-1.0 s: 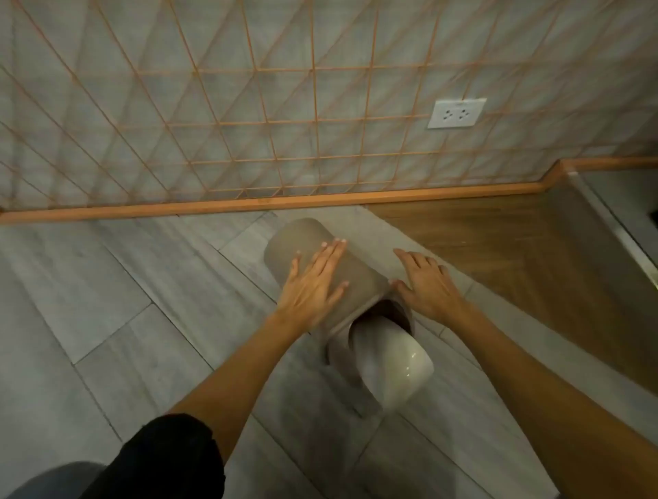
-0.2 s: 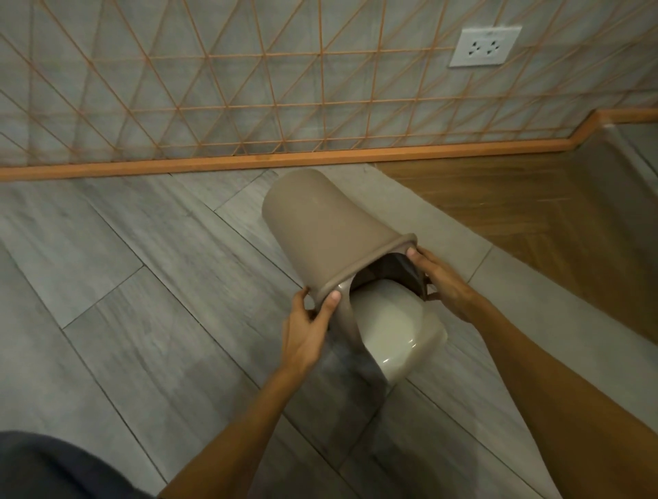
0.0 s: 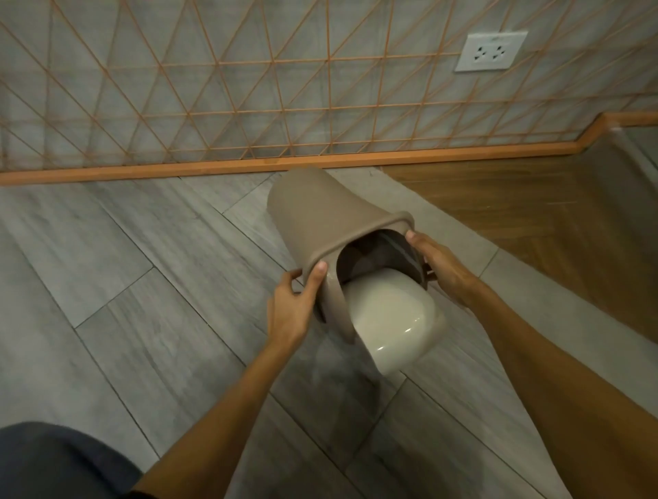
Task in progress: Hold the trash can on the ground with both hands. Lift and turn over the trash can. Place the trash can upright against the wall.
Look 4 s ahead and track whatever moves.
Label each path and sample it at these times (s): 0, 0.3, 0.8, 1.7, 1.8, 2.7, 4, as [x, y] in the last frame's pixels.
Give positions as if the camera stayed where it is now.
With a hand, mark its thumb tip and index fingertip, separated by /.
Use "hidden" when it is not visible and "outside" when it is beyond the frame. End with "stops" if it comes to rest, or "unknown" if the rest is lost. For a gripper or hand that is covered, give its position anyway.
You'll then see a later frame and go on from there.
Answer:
taupe trash can with white swing lid: [350, 259] [349, 240] [351, 215] [349, 226] [350, 224] [339, 193] [341, 137]
left hand: [322, 264]/[306, 270] [291, 203]/[292, 245] [301, 151]/[295, 196] [337, 225]/[270, 174] [347, 245]/[277, 193] [335, 203]/[275, 164] [345, 133]/[292, 104]
right hand: [405, 229]/[394, 233] [396, 204]/[391, 202] [396, 151]/[384, 183] [383, 210]/[434, 142] [361, 240]/[415, 159] [343, 199]/[389, 128] [352, 133]/[391, 64]

